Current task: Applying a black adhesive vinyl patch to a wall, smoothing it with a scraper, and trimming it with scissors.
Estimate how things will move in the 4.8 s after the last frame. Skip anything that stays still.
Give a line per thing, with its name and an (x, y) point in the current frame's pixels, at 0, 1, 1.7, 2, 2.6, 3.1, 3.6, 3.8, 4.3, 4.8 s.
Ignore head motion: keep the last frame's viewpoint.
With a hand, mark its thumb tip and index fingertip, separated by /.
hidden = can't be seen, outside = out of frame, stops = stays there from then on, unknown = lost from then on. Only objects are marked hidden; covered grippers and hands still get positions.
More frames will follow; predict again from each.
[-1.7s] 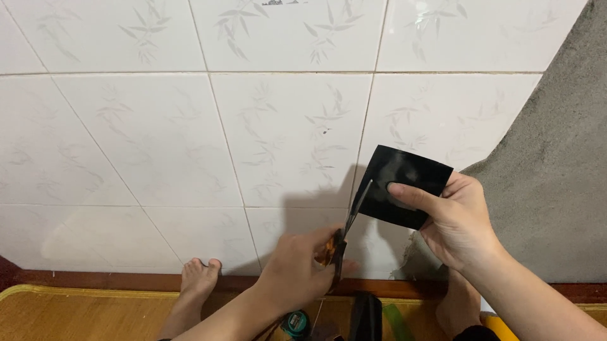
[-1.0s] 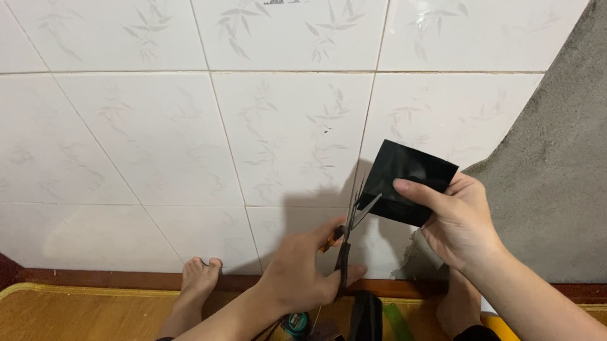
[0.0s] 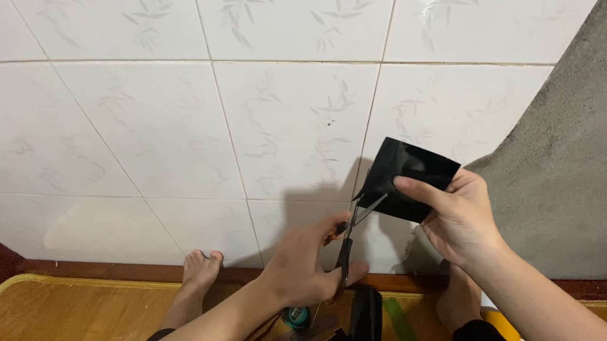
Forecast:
black square vinyl patch: (410, 179) (403, 181) (398, 189) (394, 191) (396, 190) (397, 191) (401, 184) (393, 191) (392, 196) (390, 198)
left hand: (364, 267)/(353, 219) (363, 261)/(354, 212) (364, 256)/(353, 209) (364, 254)/(356, 208) (364, 254)/(355, 209) (364, 253)/(355, 211) (361, 258)/(350, 205) (363, 257)/(350, 204) (364, 254)/(354, 202) (365, 253)/(357, 207)
right hand: (407, 187)/(409, 173) (401, 189)/(402, 175) (394, 196)/(392, 182) (392, 200)/(389, 184) (392, 199)/(389, 182) (392, 197)/(389, 181) (399, 190)/(397, 180) (391, 198)/(388, 185) (388, 204)/(386, 189) (386, 206)/(382, 192)

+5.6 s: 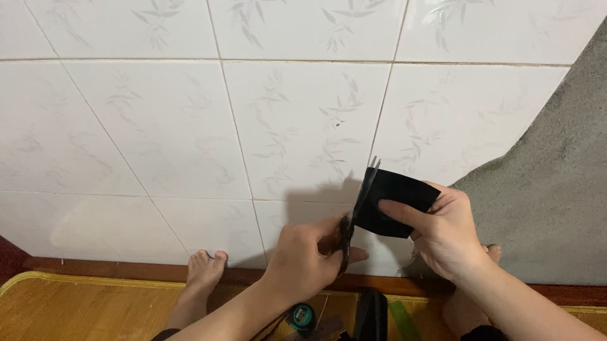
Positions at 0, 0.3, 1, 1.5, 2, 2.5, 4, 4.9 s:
scissors: (352, 222) (349, 227) (301, 193) (316, 205) (315, 208) (308, 198) (359, 244) (350, 241)
black square vinyl patch: (395, 202) (394, 206) (406, 218) (387, 206) (397, 204) (390, 212) (420, 190) (431, 188)
thin black vinyl strip: hidden hidden hidden hidden hidden hidden (381, 172) (371, 190)
left hand: (363, 254)/(360, 221) (370, 260)/(359, 211) (330, 212)/(329, 189) (351, 235)/(343, 206) (351, 233)/(337, 205) (345, 225)/(333, 204) (373, 280)/(360, 257) (375, 275)/(361, 239)
right hand: (391, 210)/(389, 198) (393, 209)/(389, 194) (399, 213)/(406, 206) (407, 230)/(399, 175) (392, 225)/(388, 222) (389, 230)/(385, 226) (412, 214)/(411, 205) (422, 211)/(419, 201)

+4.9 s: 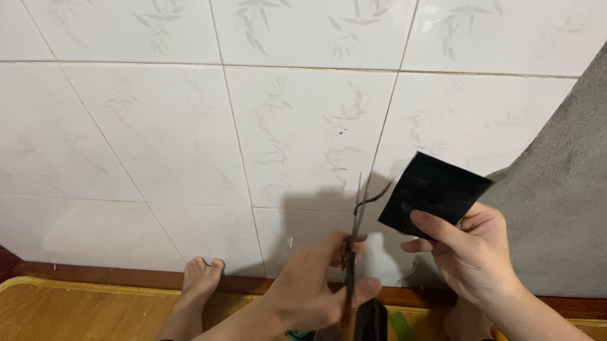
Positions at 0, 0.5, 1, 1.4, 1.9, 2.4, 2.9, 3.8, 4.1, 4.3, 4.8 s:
scissors: (352, 248) hidden hidden hidden hidden hidden outside outside outside (382, 340) outside
black square vinyl patch: (433, 197) (431, 195) (416, 218) (421, 224) (398, 269) (388, 267) (401, 275) (536, 224) (551, 223) (559, 291) outside
thin black vinyl strip: (374, 198) (384, 212) (370, 241) (354, 258) (326, 288) (332, 274) hidden hidden hidden hidden outside
left hand: (377, 283)/(363, 247) (219, 264)/(210, 279) (391, 280)/(361, 208) (353, 258)/(356, 265) (329, 240)/(349, 247) (342, 251)/(345, 249) outside (216, 331)/(210, 281) unknown
right hand: (424, 220)/(421, 210) (449, 197)/(428, 212) (440, 215)/(417, 233) (438, 214)/(430, 241) (395, 283)/(385, 271) (402, 297)/(387, 254) (394, 277)/(384, 271) (523, 260)/(572, 174) (533, 261)/(578, 214) (550, 326)/(573, 301) outside

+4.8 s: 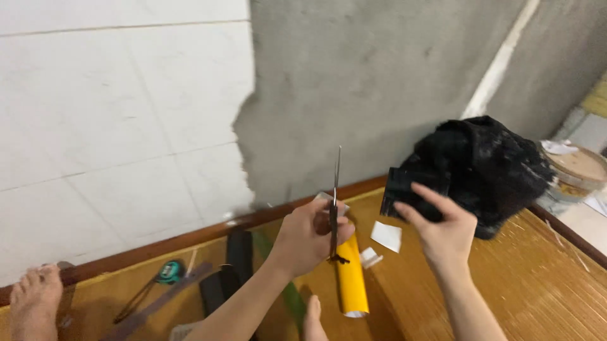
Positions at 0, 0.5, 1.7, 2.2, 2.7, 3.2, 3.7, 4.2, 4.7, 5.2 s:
scissors: (334, 210) (327, 248) hidden hidden (309, 235) (365, 210) (386, 244) (385, 239) (382, 240) (378, 238)
black square vinyl patch: (414, 196) (387, 223) hidden hidden (340, 255) (417, 215) (422, 215) (422, 215) (418, 215) (414, 217)
thin black vinyl strip: (340, 260) (341, 282) hidden hidden hidden (371, 248) (385, 289) (383, 283) (377, 281) (369, 275)
left hand: (349, 232)/(344, 214) (343, 253)/(334, 235) unknown
right hand: (399, 211)/(413, 188) (374, 243)/(385, 218) unknown

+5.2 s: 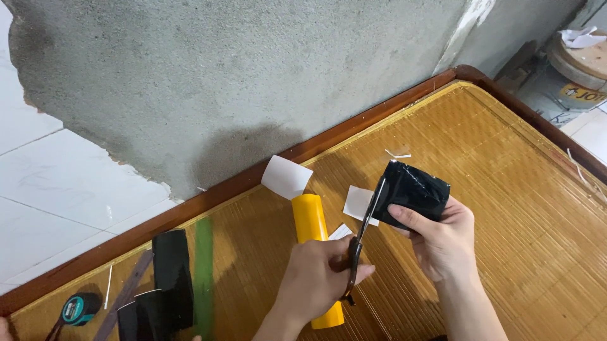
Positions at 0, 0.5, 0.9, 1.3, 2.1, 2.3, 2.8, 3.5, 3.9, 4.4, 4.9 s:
scissors: (358, 237) (351, 246) (342, 239) (343, 238) (328, 244) (313, 245) (292, 233) (276, 267) (326, 265) (326, 254) (288, 262)
black square vinyl patch: (411, 197) (401, 199) (385, 207) (386, 206) (385, 207) (382, 211) (356, 242) (366, 245) (367, 243) (369, 242) (364, 242)
thin black vinyl strip: (349, 300) (350, 322) (340, 317) (341, 306) (339, 295) hidden hidden hidden hidden hidden hidden
left hand: (372, 270)/(358, 272) (363, 291)/(347, 248) (353, 278)/(343, 240) (362, 273)/(348, 246) (350, 267)/(339, 243) (334, 268)/(321, 229) (317, 256)/(307, 221) (298, 285)/(288, 236) (345, 306)/(325, 244) (347, 295)/(325, 239) (314, 291)/(304, 249)
right hand: (400, 212)/(409, 197) (391, 217)/(401, 200) (376, 227)/(384, 207) (375, 227)/(384, 209) (375, 225)/(383, 207) (372, 230)/(380, 212) (353, 257)/(350, 233) (364, 265)/(358, 240) (363, 262)/(360, 239) (363, 259)/(362, 235) (360, 255)/(357, 233)

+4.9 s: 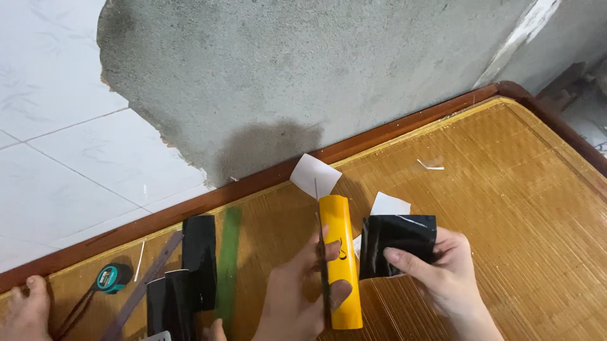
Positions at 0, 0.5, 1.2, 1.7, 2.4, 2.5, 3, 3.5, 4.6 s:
scissors: (322, 256) (303, 244) (312, 235) (304, 229) (355, 269) (355, 267) stops
black square vinyl patch: (397, 246) (377, 240) (365, 281) (377, 239) (410, 227) (410, 227) (410, 225) (409, 225) (414, 233)
left hand: (348, 287)/(338, 246) (334, 270)/(325, 239) (337, 267)/(334, 229) (338, 251)/(322, 218) (363, 309)/(358, 264) (363, 308)/(357, 262) (361, 302)/(353, 256) (360, 299)/(353, 254) (358, 307)/(346, 252)
right hand: (392, 259)/(391, 236) (413, 232)/(381, 216) (377, 269)/(359, 273) (378, 249)/(380, 236) (409, 238)/(418, 213) (406, 240)/(418, 213) (404, 239)/(419, 211) (405, 239)/(418, 211) (415, 232)/(416, 227)

